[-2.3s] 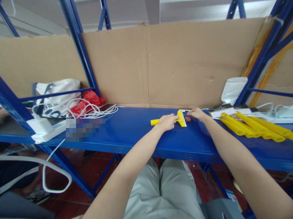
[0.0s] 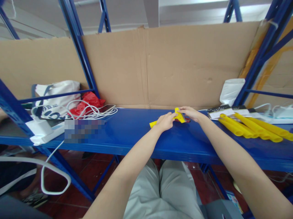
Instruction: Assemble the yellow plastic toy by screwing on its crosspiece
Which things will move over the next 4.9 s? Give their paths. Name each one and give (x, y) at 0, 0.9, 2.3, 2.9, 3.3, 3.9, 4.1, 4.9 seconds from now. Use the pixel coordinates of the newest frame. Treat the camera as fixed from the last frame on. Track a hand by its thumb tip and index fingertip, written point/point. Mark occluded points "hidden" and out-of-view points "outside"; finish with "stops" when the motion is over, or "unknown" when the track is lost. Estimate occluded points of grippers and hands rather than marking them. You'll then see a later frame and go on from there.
yellow T-shaped plastic scraper toy: (169, 119) (168, 119) (165, 120) (166, 122) (166, 122) (166, 121) (166, 121) (160, 111)
left hand: (173, 120)/(177, 116) (173, 120)/(177, 112) (170, 119)/(173, 110) (171, 122)/(175, 115) (171, 122)/(175, 115) (171, 121)/(175, 115) (171, 122)/(175, 115) (164, 103)/(165, 104)
right hand: (177, 111)/(176, 111) (174, 115)/(176, 116) (179, 107)/(179, 111) (197, 117)/(193, 114) (196, 118)/(191, 115) (196, 117)/(193, 118) (195, 117)/(192, 118) (188, 109)/(185, 108)

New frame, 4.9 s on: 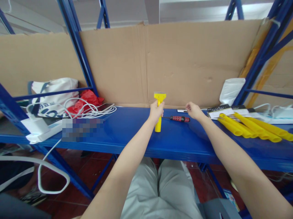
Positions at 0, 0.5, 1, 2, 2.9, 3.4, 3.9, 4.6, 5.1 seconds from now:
yellow T-shaped plastic scraper toy: (159, 111) (162, 122) (163, 122) (162, 121) (160, 123) stops
red and black screwdriver: (178, 119) (178, 119) (178, 119) (177, 118) (182, 103) (182, 103) (184, 102) stops
left hand: (163, 103)/(165, 103) (169, 117)/(170, 115) (170, 116)/(171, 116) (166, 113)/(166, 111) (164, 115)/(164, 115) (164, 115)/(164, 114) (163, 115)/(165, 114) (165, 114)/(165, 113) (164, 113)/(164, 113)
right hand: (187, 109)/(184, 107) (179, 110)/(180, 107) (174, 114)/(175, 111) (180, 122)/(182, 119) (189, 96)/(193, 98) (188, 96)/(191, 99) (192, 94)/(195, 98) (191, 95)/(194, 98) (192, 94)/(197, 98)

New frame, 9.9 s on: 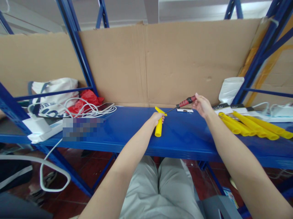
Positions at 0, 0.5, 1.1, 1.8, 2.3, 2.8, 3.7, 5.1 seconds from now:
red and black screwdriver: (183, 103) (182, 102) (183, 102) (183, 102) (184, 104) (184, 104) (183, 104) (175, 115)
right hand: (194, 91)/(196, 98) (192, 93)/(195, 98) (191, 94)/(195, 98) (191, 94)/(195, 99) (190, 95)/(194, 99) (189, 96)/(193, 100) (188, 96)/(194, 100) (178, 118)/(181, 116)

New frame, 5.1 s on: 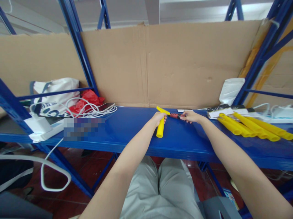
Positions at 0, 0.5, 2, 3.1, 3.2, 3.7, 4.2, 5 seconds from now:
yellow T-shaped plastic scraper toy: (161, 122) (162, 121) (165, 122) (166, 119) stops
left hand: (166, 115)/(168, 114) (167, 115)/(168, 114) (170, 120)/(172, 116) (172, 116)/(172, 110) (172, 115)/(173, 109) (173, 115)/(173, 108) (173, 114)/(173, 107) (176, 117)/(177, 110)
right hand: (178, 119)/(182, 117) (187, 117)/(187, 118) (191, 115)/(191, 114) (174, 112)/(177, 114) (174, 112)/(177, 113) (175, 110)/(177, 111) (175, 110)/(176, 111) (177, 114)/(180, 113)

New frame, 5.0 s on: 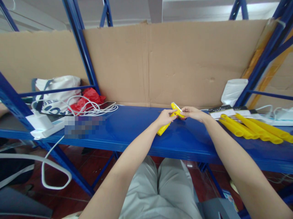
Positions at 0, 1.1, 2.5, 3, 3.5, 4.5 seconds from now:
yellow T-shaped plastic scraper toy: (169, 119) (167, 118) (168, 121) (168, 120) (163, 116) (168, 118)
left hand: (177, 117)/(178, 110) (172, 114)/(173, 107) (170, 123)/(178, 111) (169, 120)/(178, 109) (165, 115)/(167, 102) (172, 116)/(170, 103)
right hand: (178, 114)/(181, 113) (175, 110)/(177, 107) (179, 110)/(177, 110) (179, 105)/(177, 107) (197, 114)/(196, 106) (193, 117)/(190, 116)

